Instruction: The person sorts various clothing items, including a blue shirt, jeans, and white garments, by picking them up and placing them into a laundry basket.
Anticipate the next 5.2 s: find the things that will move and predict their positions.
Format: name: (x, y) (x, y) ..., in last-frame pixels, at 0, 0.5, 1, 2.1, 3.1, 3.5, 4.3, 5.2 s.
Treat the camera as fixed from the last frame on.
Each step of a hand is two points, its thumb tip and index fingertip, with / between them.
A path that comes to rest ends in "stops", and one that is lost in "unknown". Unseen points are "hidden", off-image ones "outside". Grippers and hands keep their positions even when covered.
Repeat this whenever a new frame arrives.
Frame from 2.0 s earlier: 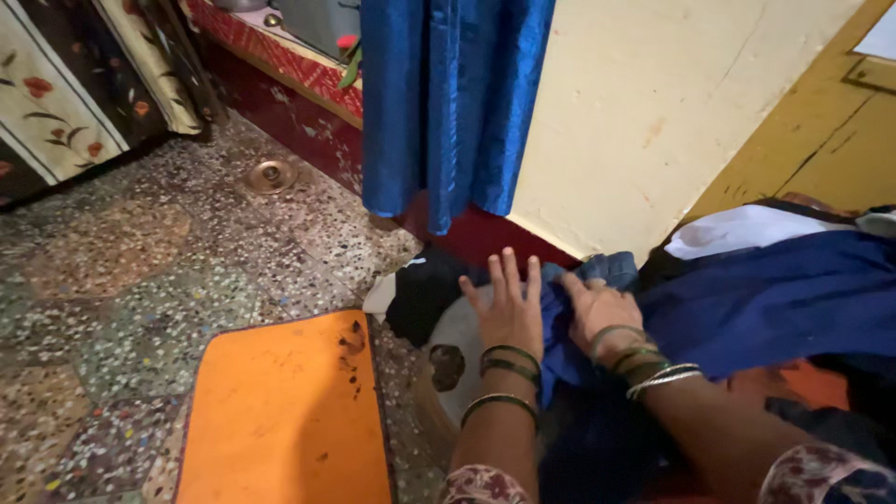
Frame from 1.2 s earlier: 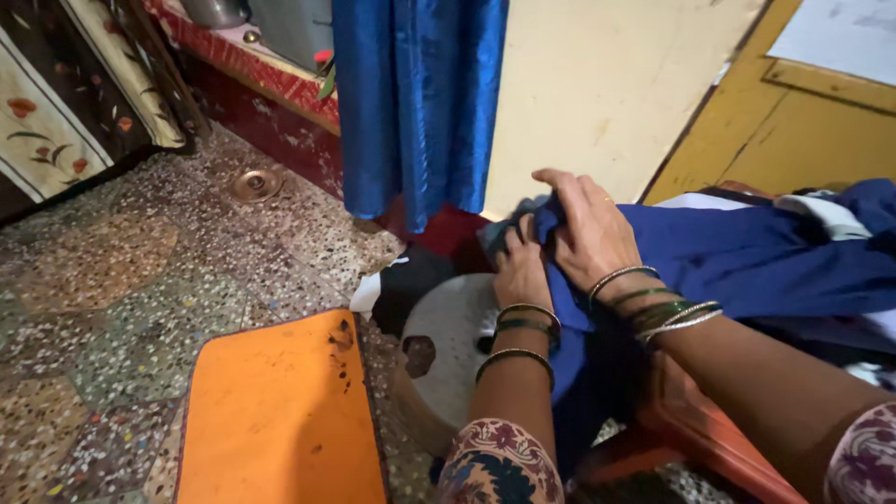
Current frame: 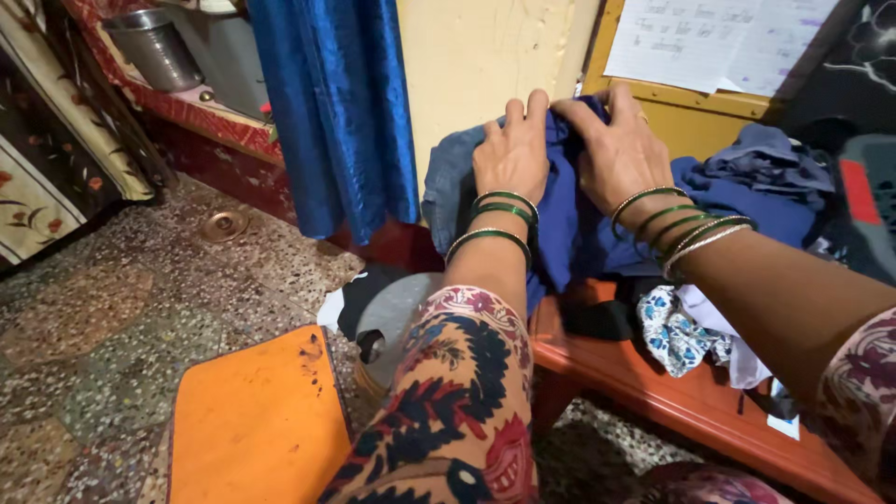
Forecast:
navy blue shirt: (563, 196) (731, 96) (616, 249) (631, 230) (788, 217) (807, 182) (869, 73) (882, 124)
blue-grey denim jeans: (452, 182) (627, 55) (805, 83) outside stops
left hand: (530, 137)/(537, 103) (699, 12)/outside (788, 175)/(791, 131) (762, 209)/(776, 157) (824, 169)/(781, 151) (803, 152)/(796, 132) (788, 98)/(765, 59) (757, 151)/(747, 128)
right hand: (593, 155)/(556, 106) (780, 3)/outside (800, 178)/(797, 132) (804, 197)/(789, 150) (895, 112)/(879, 106) (871, 169)/(854, 110) outside outside

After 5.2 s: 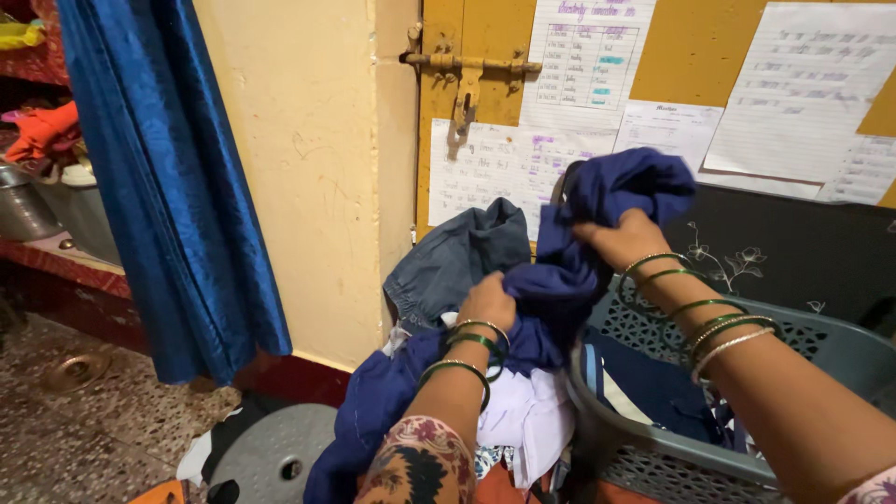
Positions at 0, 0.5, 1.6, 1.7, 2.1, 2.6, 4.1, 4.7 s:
navy blue shirt: (560, 280) (558, 291) (548, 320) (546, 316) (514, 312) (479, 312) (502, 308) (492, 327)
left hand: (504, 295)/(502, 276) (567, 256)/(565, 229) (563, 242)/(552, 220) (552, 273)/(517, 236) (473, 266)/(453, 259) (436, 210)/(407, 212) (506, 184)/(490, 202) (522, 204)/(509, 204)
right hand: (571, 231)/(614, 231) (585, 252)/(617, 247) (576, 252)/(592, 235) (583, 242)/(597, 236) (544, 293)/(576, 277) (488, 300)/(504, 237) (540, 188)/(556, 167) (542, 158)/(549, 173)

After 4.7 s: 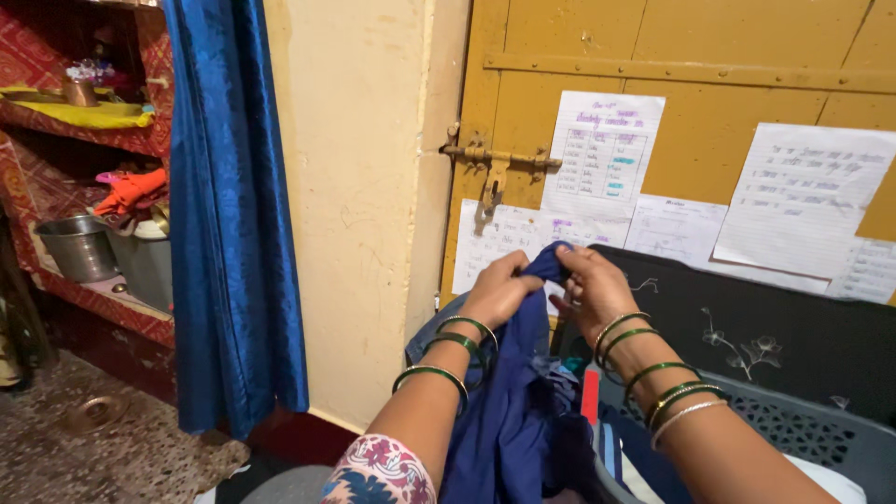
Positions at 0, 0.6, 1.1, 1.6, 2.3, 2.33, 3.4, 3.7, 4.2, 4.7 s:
navy blue shirt: (511, 392) (497, 412) (487, 403) (494, 393) (498, 375) (501, 375) (515, 366) (510, 361) (520, 344) (515, 292)
left hand: (540, 282)/(529, 281) (535, 274)/(519, 266) (481, 195)/(497, 214) (525, 269)/(507, 255) (452, 230)/(455, 222) (447, 229)/(450, 222) (446, 222)/(433, 246) (539, 214)/(540, 229) (538, 260)/(537, 243) (546, 205)/(534, 184)
right hand: (559, 245)/(565, 257) (541, 271)/(525, 270) (514, 439)/(524, 434) (538, 306)/(527, 297) (560, 388)/(592, 374) (564, 380)/(594, 363) (608, 249)/(597, 261) (532, 267)/(523, 247) (553, 240)/(547, 209) (499, 294)/(485, 312)

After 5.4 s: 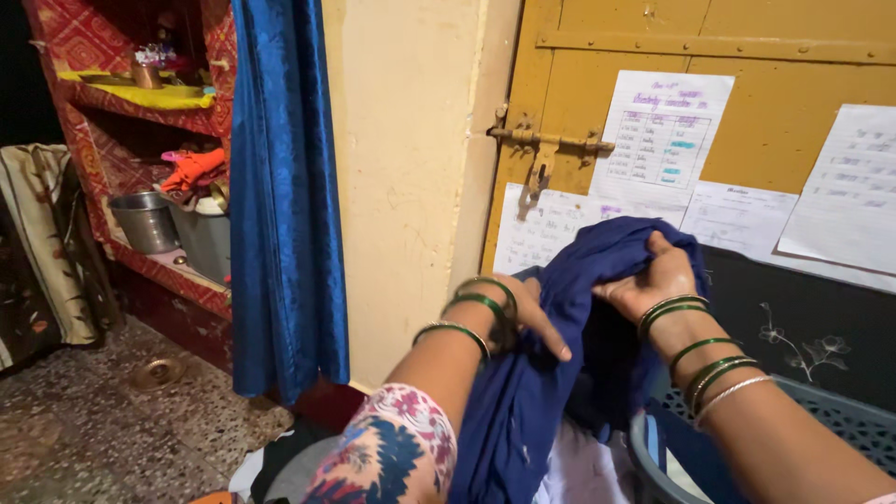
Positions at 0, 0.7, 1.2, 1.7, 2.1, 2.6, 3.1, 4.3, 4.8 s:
navy blue shirt: (560, 329) (548, 361) (569, 346) (582, 337) (565, 329) (584, 329) (536, 353) (569, 357) (574, 350)
left hand: (561, 344)/(529, 308) (588, 274)/(587, 251) (575, 255)/(559, 254) (605, 228)/(575, 215) (596, 195)/(570, 184) (592, 255)/(582, 204) (578, 224)/(535, 199) (582, 334)/(559, 232) (562, 292)/(540, 263)
right hand: (647, 233)/(602, 237) (575, 246)/(561, 251) (601, 227)/(587, 232) (609, 198)/(589, 210) (594, 233)/(597, 225) (624, 194)/(610, 193) (567, 294)/(558, 290) (602, 295)/(597, 292) (599, 296)/(602, 297)

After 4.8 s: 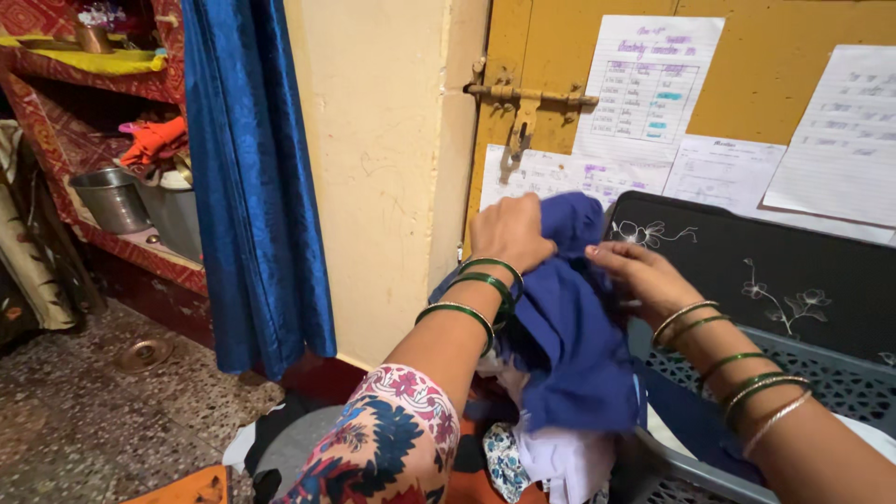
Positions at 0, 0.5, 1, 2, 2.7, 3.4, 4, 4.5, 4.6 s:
navy blue shirt: (567, 308) (573, 299) (591, 299) (582, 265) (583, 278) (649, 233) (632, 266) (638, 277) (633, 280)
left hand: (554, 249)/(530, 219) (597, 239)/(568, 236) (613, 291)/(581, 242) (541, 248)/(543, 234) (597, 248)/(595, 266) (598, 233)/(562, 262) (605, 257)/(605, 255) stops
right hand: (593, 251)/(596, 253) (598, 216)/(573, 235) (640, 217)/(616, 230) (591, 286)/(598, 243) (583, 265)/(592, 219) (666, 245)/(654, 240) (637, 269)/(627, 270) (670, 274)/(648, 289) (669, 277)/(657, 297)

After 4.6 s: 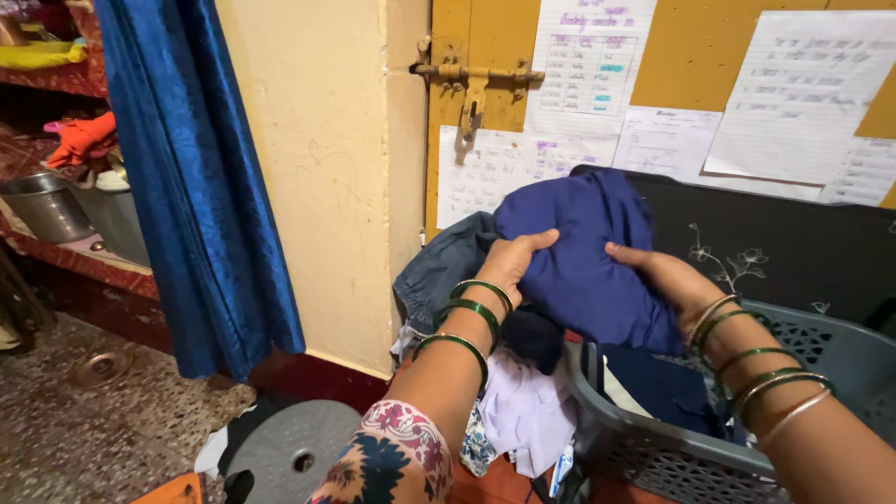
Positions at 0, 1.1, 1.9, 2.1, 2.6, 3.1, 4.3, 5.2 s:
navy blue shirt: (581, 256) (689, 302) (684, 354) (687, 359) (674, 368) (657, 362) stops
left hand: (556, 231)/(553, 240) (689, 277)/(663, 252) (675, 339)/(639, 309) (674, 344)/(640, 313) (654, 359)/(616, 326) (636, 343)/(617, 298) (667, 412)/(647, 352) (661, 402)/(646, 362)
right hand: (614, 251)/(605, 271) (737, 274)/(706, 300) (723, 344)/(710, 366) (727, 351)/(715, 370) (704, 370)/(741, 352) (653, 364)/(684, 314) (652, 442)/(661, 366) (651, 437)/(663, 371)

